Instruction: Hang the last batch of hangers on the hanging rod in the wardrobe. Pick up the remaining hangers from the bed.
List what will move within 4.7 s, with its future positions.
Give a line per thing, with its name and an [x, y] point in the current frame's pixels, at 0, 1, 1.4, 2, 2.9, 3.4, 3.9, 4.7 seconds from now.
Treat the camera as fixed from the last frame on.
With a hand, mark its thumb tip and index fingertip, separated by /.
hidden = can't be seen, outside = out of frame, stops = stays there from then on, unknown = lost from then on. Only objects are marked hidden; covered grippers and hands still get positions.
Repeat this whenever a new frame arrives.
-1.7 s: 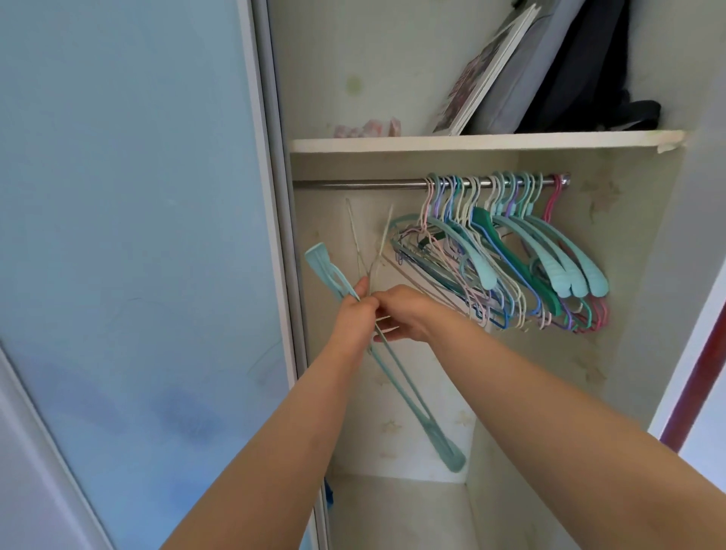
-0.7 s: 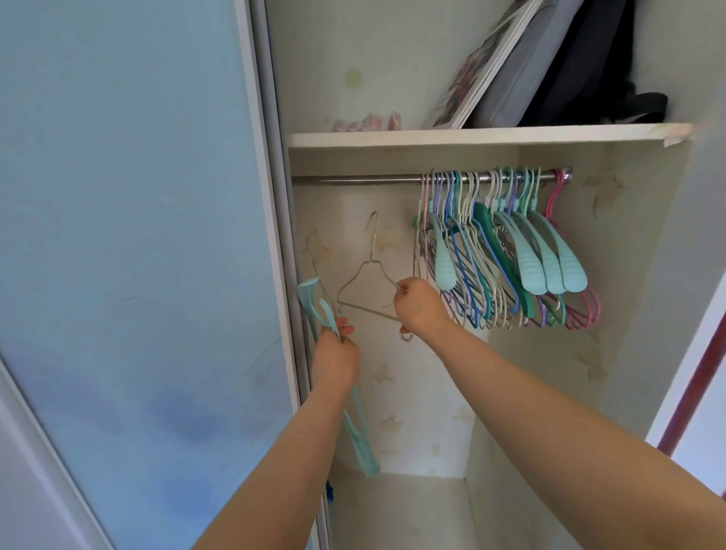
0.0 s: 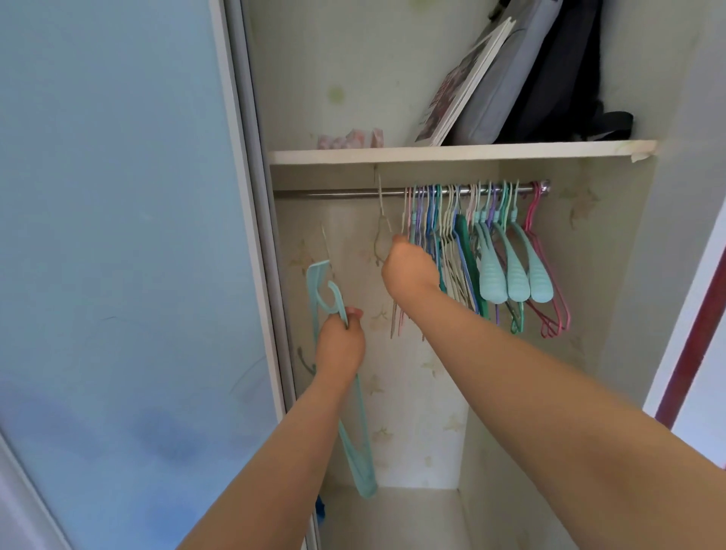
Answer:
cream wire hanger: [385, 232] [410, 268] [410, 268] [410, 268] [410, 268] [410, 268] [410, 268] hidden
cream wire hanger: [330, 272] [354, 296] [366, 311] [395, 257] [404, 269] [404, 269] [404, 269] hidden
wide mint plastic hanger: [344, 380] [359, 358] [369, 381] [337, 377] [373, 381] [353, 380] [355, 249] [397, 254]
left hand: [349, 312]/[363, 313] [361, 303]/[364, 286] [365, 325]/[368, 322] [340, 293]/[338, 324] [333, 300]/[351, 316] [346, 358]/[353, 358] [332, 314]/[338, 314] [355, 309]/[359, 301]
right hand: [405, 266]/[399, 250] [356, 323]/[340, 329] [357, 329]/[345, 338] [406, 274]/[395, 279] [387, 455]/[389, 475] [380, 394]/[386, 378] [366, 276]/[380, 250] [410, 283]/[422, 268]

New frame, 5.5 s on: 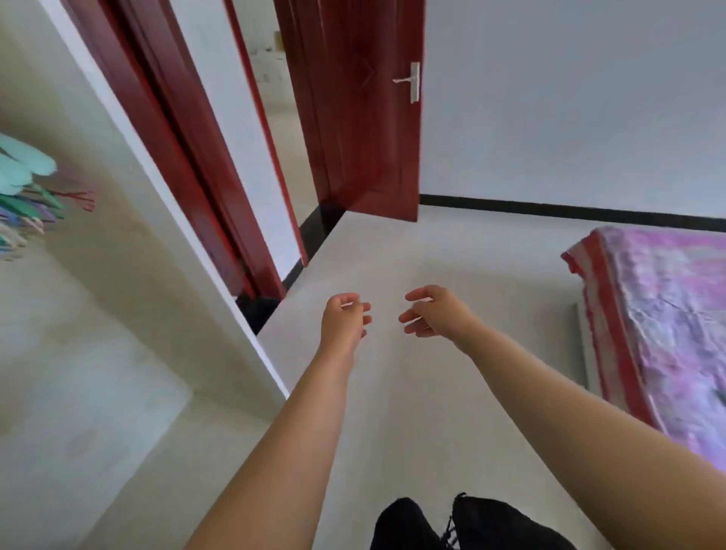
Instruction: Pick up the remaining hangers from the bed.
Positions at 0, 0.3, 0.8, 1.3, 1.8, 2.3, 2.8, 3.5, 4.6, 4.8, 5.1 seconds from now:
white wire hanger: hidden [710, 334] [710, 334] [710, 334] [710, 334] [710, 334] [709, 336] outside outside outside outside
left hand: [356, 300]/[359, 296] [527, 297]/[539, 296] [706, 285]/[724, 289] outside outside outside outside outside outside outside outside
right hand: [418, 307]/[407, 300] [588, 319]/[574, 315] outside outside outside outside outside outside outside outside outside

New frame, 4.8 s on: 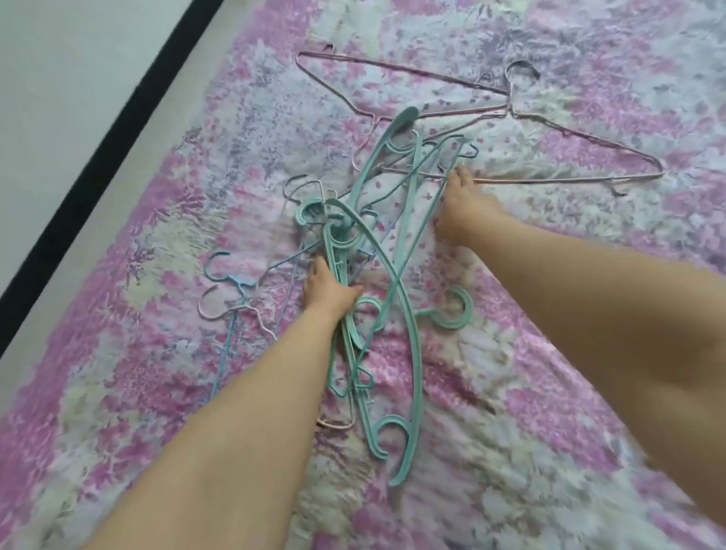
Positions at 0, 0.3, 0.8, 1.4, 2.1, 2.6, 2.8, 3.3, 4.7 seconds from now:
white wire hanger: [284, 289] [273, 290] [268, 295] [248, 319] [251, 331] [248, 314] [247, 309] [252, 334] hidden
wide mint plastic hanger: [383, 329] [376, 318] [378, 320] [347, 381] [375, 331] [367, 323] [370, 323] [370, 344] hidden
green wire hanger: [403, 232] [377, 222] [377, 222] [357, 275] [315, 260] [310, 249] [313, 246] [320, 267] hidden
wide mint plastic hanger: [365, 221] [350, 212] [345, 209] [325, 253] [270, 262] [271, 246] [271, 243] [270, 264] hidden
blue wire hanger: [272, 295] [267, 289] [267, 284] [240, 328] [318, 420] [324, 400] [324, 398] [334, 416] hidden
pink wire hanger: [522, 150] [515, 138] [532, 183] [534, 243] [339, 317] [339, 301] [338, 298] [354, 317] hidden
pink wire hanger: [391, 88] [391, 88] [391, 88] [391, 88] [391, 88] [391, 88] [386, 94] [399, 198] hidden
left hand: [363, 283]/[319, 261] [352, 272]/[326, 273] [352, 270]/[334, 275] [334, 321]/[319, 327] [315, 296]/[319, 308] [310, 285]/[317, 299] [313, 285]/[323, 294] [313, 311]/[316, 314] unknown
right hand: [446, 216]/[454, 170] [423, 188]/[417, 129] [419, 194]/[435, 137] [441, 229]/[462, 240] [316, 304]/[308, 309] [341, 202]/[345, 153] [348, 204]/[353, 174] [399, 297]/[397, 283] unknown

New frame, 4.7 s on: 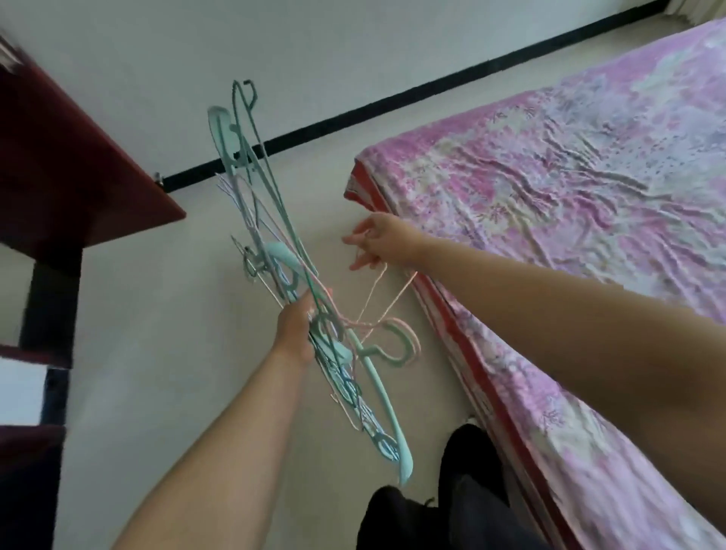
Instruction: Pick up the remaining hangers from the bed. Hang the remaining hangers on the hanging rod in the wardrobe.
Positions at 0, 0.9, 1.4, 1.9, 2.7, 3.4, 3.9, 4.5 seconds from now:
white wire hanger: [289, 323] outside hidden hidden hidden hidden hidden hidden
wide mint plastic hanger: [352, 357] outside outside outside outside outside hidden hidden
green wire hanger: [284, 238] outside outside hidden hidden hidden hidden hidden
wide mint plastic hanger: [261, 232] outside hidden hidden hidden hidden hidden hidden
blue wire hanger: [340, 380] outside outside outside hidden outside hidden hidden
pink wire hanger: [318, 295] outside outside outside hidden hidden hidden hidden
pink wire hanger: [383, 293] outside outside outside hidden hidden hidden hidden
left hand: [321, 292]/[333, 292] outside outside unknown
right hand: [345, 239]/[353, 241] outside outside outside unknown

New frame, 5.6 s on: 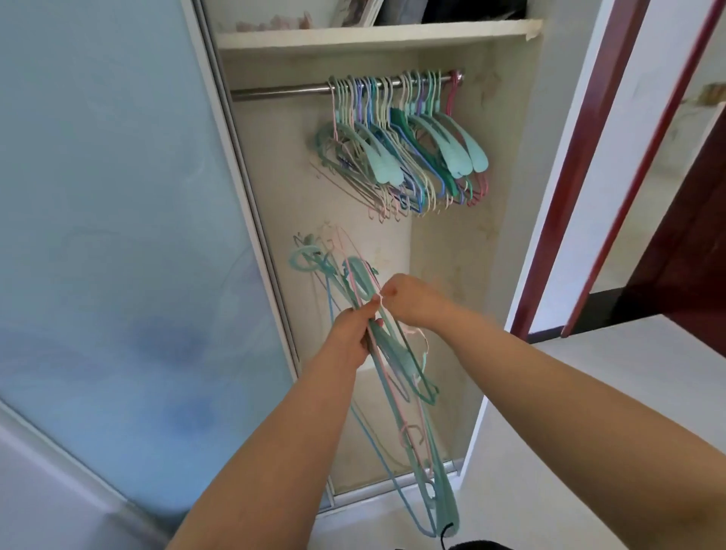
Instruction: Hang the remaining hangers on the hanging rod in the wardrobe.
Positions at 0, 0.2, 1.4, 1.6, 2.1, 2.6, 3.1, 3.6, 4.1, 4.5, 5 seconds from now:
white wire hanger: [357, 318] [357, 331] [358, 419] [357, 423] [335, 368] [315, 317] [303, 315] [308, 320] [311, 321] [313, 335] [334, 338]
wide mint plastic hanger: [408, 397] [405, 414] [388, 454] [390, 459] [376, 429] [374, 367] [383, 340] [392, 325] [389, 335] [389, 346] [408, 365]
green wire hanger: [386, 329] [394, 338] [378, 385] [378, 393] [374, 346] [362, 304] [363, 285] [365, 270] [370, 275] [372, 291] [398, 305]
wide mint plastic hanger: [363, 312] [363, 308] [342, 367] [343, 365] [349, 316] [329, 287] [334, 276] [330, 263] [336, 269] [337, 277] [363, 294]
blue wire hanger: [374, 420] [373, 437] [356, 478] [355, 482] [349, 443] [355, 391] [362, 362] [366, 341] [365, 346] [363, 362] [381, 382]
pink wire hanger: [386, 335] [393, 345] [471, 357] [461, 341] [376, 260] [347, 150] [316, 195] [322, 148] [345, 157] [360, 169] [360, 169]
left hand: [381, 301]/[381, 305] [389, 333]/[378, 329] [360, 351]/[356, 362] [362, 354]/[358, 365] [363, 325]/[359, 336] [340, 268]/[340, 280] [346, 259]/[345, 267] [345, 249]/[346, 256] [350, 253]/[350, 261] [352, 266]/[352, 273] [371, 282]/[378, 295]
right hand: [381, 298]/[384, 307] [363, 251]/[394, 240] [495, 214]/[482, 254] [485, 251]/[475, 256] [401, 229]/[394, 236] [366, 145]/[364, 126] [365, 196]/[355, 181] [373, 165]/[363, 154] [384, 159]/[371, 176] [368, 226]/[380, 227] [387, 317]/[407, 327]

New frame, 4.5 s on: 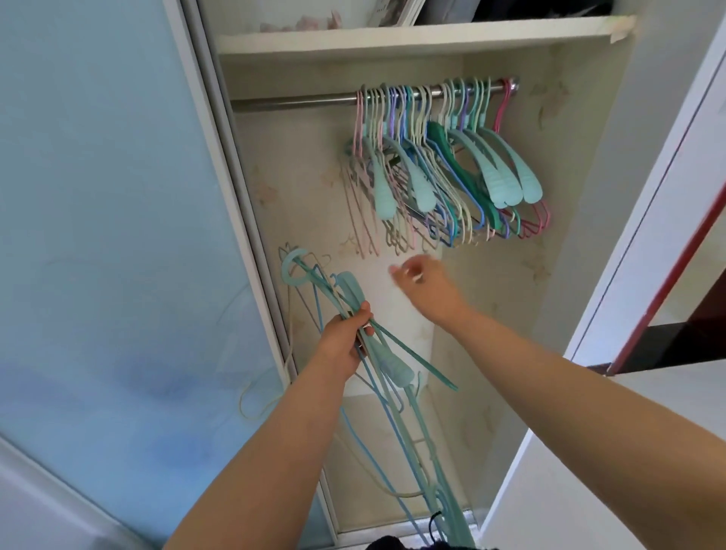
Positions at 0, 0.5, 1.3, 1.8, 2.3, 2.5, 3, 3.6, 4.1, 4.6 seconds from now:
white wire hanger: [318, 386] [341, 393] [342, 360] [345, 357] [357, 389] [369, 396] [358, 390] [406, 392] [391, 385] [389, 399]
wide mint plastic hanger: [406, 408] [429, 437] [410, 462] [418, 457] [440, 439] [435, 441] [445, 449] [458, 448] [427, 468] [402, 485]
green wire hanger: [391, 338] [421, 359] [428, 323] [442, 321] [430, 319] [430, 323] [450, 340] [456, 345] [451, 356] [473, 395]
wide mint plastic hanger: [352, 318] [380, 341] [386, 364] [395, 373] [402, 374] [402, 382] [414, 394] [432, 394] [410, 386] [399, 425]
blue wire hanger: [374, 425] [394, 455] [374, 438] [378, 433] [408, 453] [406, 462] [413, 470] [430, 474] [398, 480] [366, 496]
left hand: [370, 305]/[370, 314] [390, 328]/[398, 343] [404, 356]/[401, 377] [404, 345]/[388, 347] [394, 354]/[406, 369] [401, 354]/[407, 373] [390, 365]/[418, 387] [423, 361]/[436, 389] [409, 364]/[420, 393] [407, 408]/[407, 440]
right hand: [390, 265]/[405, 263] [406, 374]/[430, 386] [467, 380]/[477, 344] [477, 380]/[490, 344] [460, 373]/[480, 333] [456, 386]/[478, 348] [479, 400]/[500, 362] [484, 411]/[494, 382] [482, 395]/[499, 406] [487, 376]/[505, 386]

